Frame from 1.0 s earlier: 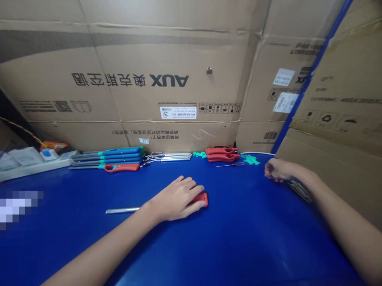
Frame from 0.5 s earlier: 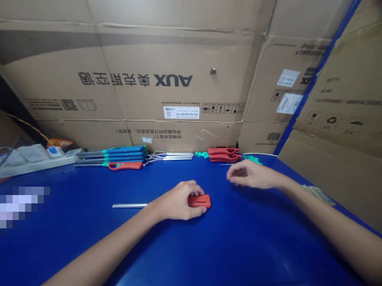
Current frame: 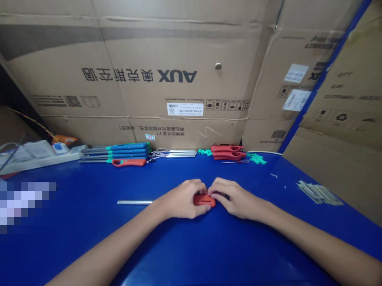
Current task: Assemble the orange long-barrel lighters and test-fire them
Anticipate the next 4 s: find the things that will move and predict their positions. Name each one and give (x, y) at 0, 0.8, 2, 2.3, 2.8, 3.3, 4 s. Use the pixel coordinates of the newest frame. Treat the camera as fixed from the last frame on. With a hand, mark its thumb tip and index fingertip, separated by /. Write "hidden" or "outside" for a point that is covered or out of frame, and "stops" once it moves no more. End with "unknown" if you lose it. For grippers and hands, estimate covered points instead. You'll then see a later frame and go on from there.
right hand: (213, 194)/(208, 199) (217, 199)/(206, 197) (219, 200)/(210, 201) (218, 201)/(208, 202) (213, 196)/(213, 200) (207, 196)/(213, 203) (213, 199)/(214, 205)

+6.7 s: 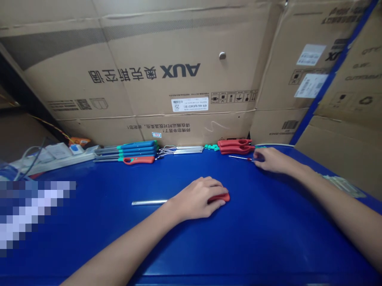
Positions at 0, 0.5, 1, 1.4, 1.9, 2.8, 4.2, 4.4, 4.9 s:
small purple-handled screwdriver: (252, 160) (243, 162) (231, 170) (232, 170) (233, 171) (231, 170) (235, 171) (238, 173) (237, 178)
right hand: (255, 161)/(255, 161) (242, 156)/(244, 154) (228, 180)/(226, 174) (228, 178)/(230, 174) (227, 183)/(226, 180) (228, 181)/(224, 186) (226, 186)/(227, 188) (230, 187)/(227, 191) (223, 189)/(230, 193)

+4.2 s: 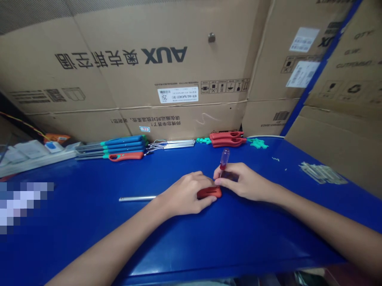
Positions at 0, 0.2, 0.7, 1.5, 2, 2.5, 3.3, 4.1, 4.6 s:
small purple-handled screwdriver: (223, 165) (227, 166) (226, 172) (230, 179) (221, 160) (222, 162) (221, 163) (216, 174) (219, 166)

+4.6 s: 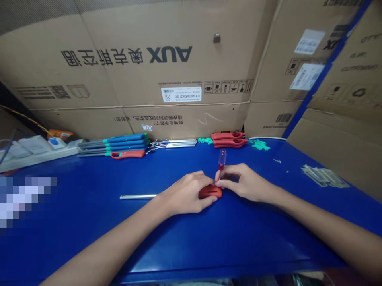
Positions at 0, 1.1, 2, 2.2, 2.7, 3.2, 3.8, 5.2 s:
small purple-handled screwdriver: (221, 166) (214, 166) (214, 170) (215, 170) (216, 166) (218, 172) (215, 170) (213, 170)
left hand: (214, 198)/(214, 193) (215, 177)/(227, 169) (216, 178)/(212, 163) (217, 177)/(209, 159) (214, 175)/(213, 151) (219, 183)/(216, 160) (215, 177)/(215, 173) (221, 179)/(212, 177)
right hand: (216, 182)/(217, 185) (210, 187)/(210, 188) (210, 185)/(216, 189) (209, 186)/(215, 190) (226, 174)/(225, 157) (225, 174)/(214, 163) (223, 174)/(215, 156) (225, 186)/(211, 158)

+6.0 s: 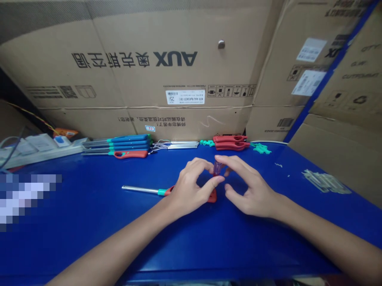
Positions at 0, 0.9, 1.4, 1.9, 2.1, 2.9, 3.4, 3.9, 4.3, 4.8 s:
orange long-barrel lighter: (198, 194) (198, 194) (197, 188) (199, 182) (200, 182) (192, 193) (195, 195) stops
left hand: (221, 177)/(214, 176) (222, 178)/(217, 176) (217, 177)/(218, 177) (215, 178)/(217, 175) (218, 178)/(219, 176) (218, 178)/(223, 180) (219, 177)/(215, 177) (214, 174)/(222, 175) (216, 175)/(220, 176) (222, 178)/(213, 172)

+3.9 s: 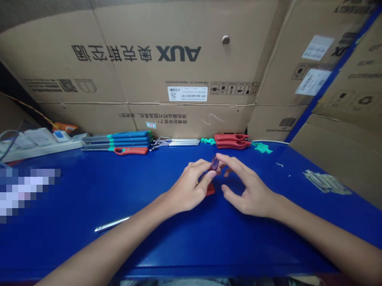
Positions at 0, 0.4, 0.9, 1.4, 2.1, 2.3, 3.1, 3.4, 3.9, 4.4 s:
orange long-barrel lighter: (197, 195) (197, 195) (196, 194) (197, 194) (196, 195) (194, 192) (200, 180) (200, 177) (188, 162) (181, 162)
small purple-handled screwdriver: (214, 166) (215, 166) (215, 166) (213, 165) (215, 165) (215, 164) (216, 167) (214, 168) (225, 162) (231, 162)
left hand: (216, 172)/(224, 174) (219, 173)/(222, 174) (224, 177)/(215, 170) (215, 170)/(223, 173) (219, 171)/(216, 171) (215, 170)/(217, 169) (221, 173)/(211, 177) (222, 174)/(210, 179) (206, 171)/(205, 167) (180, 165)/(187, 162)
right hand: (226, 185)/(217, 155) (225, 185)/(217, 154) (225, 184)/(217, 155) (226, 184)/(217, 156) (229, 176)/(216, 155) (230, 173)/(215, 155) (225, 176)/(213, 156) (225, 177)/(213, 159) (226, 164)/(225, 160) (229, 166)/(223, 158)

